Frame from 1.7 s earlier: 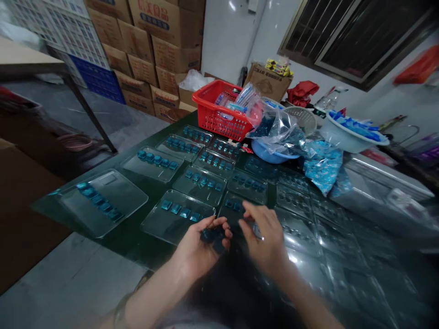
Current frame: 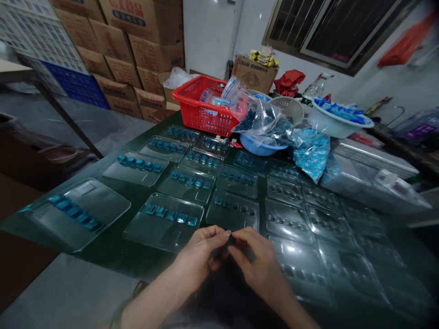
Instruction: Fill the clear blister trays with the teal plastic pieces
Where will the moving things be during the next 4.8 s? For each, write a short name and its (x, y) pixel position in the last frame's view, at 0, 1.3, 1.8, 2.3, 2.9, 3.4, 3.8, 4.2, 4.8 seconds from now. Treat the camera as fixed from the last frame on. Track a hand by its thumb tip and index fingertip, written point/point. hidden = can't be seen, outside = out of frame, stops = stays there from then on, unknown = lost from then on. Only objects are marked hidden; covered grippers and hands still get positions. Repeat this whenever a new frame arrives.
handful of teal plastic pieces: (217, 252) (212, 238) (209, 242) (214, 243) (225, 253) (224, 249) (223, 246) (218, 244) (218, 244)
teal plastic piece: (230, 239) (234, 205) stops
teal plastic piece: hidden hidden hidden hidden (233, 238) (245, 248) (249, 208) (244, 207) (244, 207)
left hand: (230, 233)/(228, 241) (218, 221)/(225, 223) (207, 215)/(222, 219) (217, 220)/(226, 225) (233, 239)/(235, 232) (246, 244)/(245, 243) (233, 253)/(236, 239) (222, 230)/(230, 226) (219, 220)/(232, 222)
right hand: (235, 247)/(230, 240) (237, 205)/(233, 210) (217, 254)/(210, 248) (224, 251)/(220, 249) (242, 245)/(237, 233) (251, 252)/(245, 250) (251, 207)/(248, 204) (246, 207)/(244, 209) (232, 249)/(227, 245)

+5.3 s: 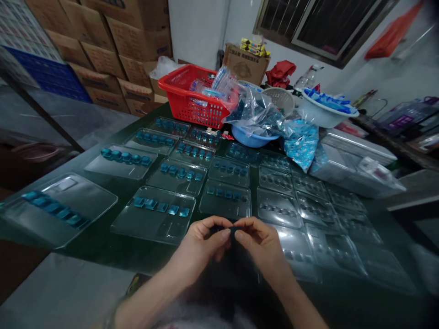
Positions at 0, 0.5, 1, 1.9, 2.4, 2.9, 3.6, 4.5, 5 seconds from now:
handful of teal plastic pieces: (216, 231) (221, 242) (212, 239) (199, 222) (196, 238) (191, 244) (199, 285) (182, 282) (152, 256)
teal plastic piece: (233, 231) (238, 228) (247, 197) stops
teal plastic piece: hidden hidden hidden hidden (201, 239) (214, 240) (222, 266) (204, 285) (203, 262)
left hand: (230, 231)/(232, 227) (233, 225)/(234, 230) (224, 225)/(227, 227) (192, 202)/(208, 203) (194, 217)/(211, 220) (210, 247)/(213, 234) (223, 277)/(229, 276) (210, 278)/(211, 280) (169, 252)/(176, 245)
right hand: (238, 231)/(235, 226) (245, 237)/(237, 229) (252, 198)/(248, 193) (228, 218)/(221, 206) (210, 242)/(200, 240) (223, 243)/(218, 233) (228, 269)/(226, 259) (218, 289)/(209, 282) (211, 262)/(204, 259)

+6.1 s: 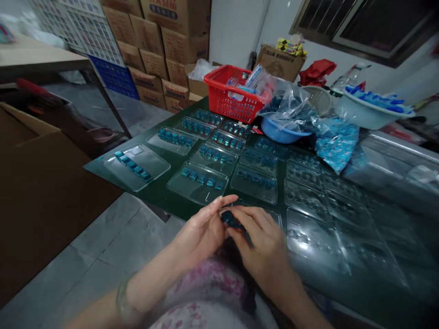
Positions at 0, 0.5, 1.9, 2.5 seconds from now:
teal plastic piece: hidden (239, 222) (264, 231) (236, 225)
left hand: (220, 200)/(237, 197) (242, 226)/(249, 207) (242, 217)/(247, 223) (230, 237)/(237, 233)
right hand: (238, 227)/(232, 214) (250, 226)/(241, 225) (268, 234)/(266, 228) (243, 225)/(242, 229)

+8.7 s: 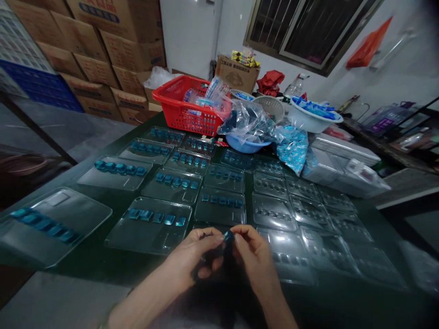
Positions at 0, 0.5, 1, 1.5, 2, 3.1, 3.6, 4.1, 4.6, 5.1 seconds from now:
handful of teal plastic pieces: (208, 259) (198, 247) (170, 239) (200, 252) (204, 263) (212, 255) (202, 250) (213, 266) (211, 277) (212, 269)
teal plastic piece: (228, 237) (229, 235) (218, 258) hidden hidden hidden hidden hidden hidden hidden
teal plastic piece: hidden hidden hidden (219, 249) (217, 249) (250, 243) (240, 258) hidden hidden hidden
left hand: (223, 236)/(222, 240) (210, 226)/(213, 231) (179, 219)/(190, 219) (210, 232)/(219, 230) (214, 238)/(220, 240) (224, 231)/(227, 235) (210, 229)/(220, 226) (219, 237)/(228, 251) (225, 248)/(231, 259) (231, 253)/(231, 253)
right hand: (237, 236)/(233, 232) (237, 242)/(234, 233) (229, 260)/(219, 257) (225, 260)/(218, 244) (225, 250)/(221, 255) (257, 256)/(252, 248) (250, 262)/(242, 260) (237, 258)/(231, 242) (237, 258)/(231, 255) (235, 257)/(231, 252)

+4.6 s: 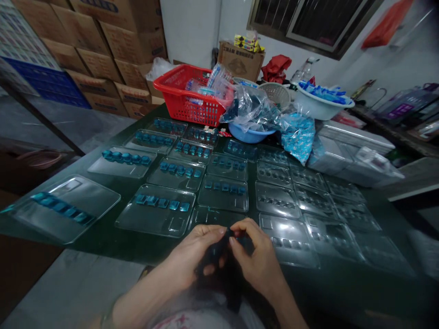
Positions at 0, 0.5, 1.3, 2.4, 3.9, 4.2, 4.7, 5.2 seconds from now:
handful of teal plastic pieces: (212, 254) (214, 248) (219, 257) (223, 245) (227, 248) (228, 248) (227, 246) (224, 242)
teal plastic piece: (230, 233) (231, 233) (238, 237) (237, 225) (245, 232) (245, 234) (242, 231) (242, 231)
left hand: (226, 229)/(232, 239) (231, 234)/(232, 235) (234, 233)/(238, 238) (233, 220)/(232, 227) (242, 228)/(241, 235) (244, 228)/(242, 237) (240, 225)/(239, 234) (238, 222)/(236, 228)
right hand: (237, 239)/(232, 236) (235, 238)/(232, 233) (242, 237)/(242, 239) (238, 229)/(239, 231) (248, 238)/(249, 238) (248, 237)/(253, 245) (247, 234)/(253, 234) (252, 240)/(251, 230)

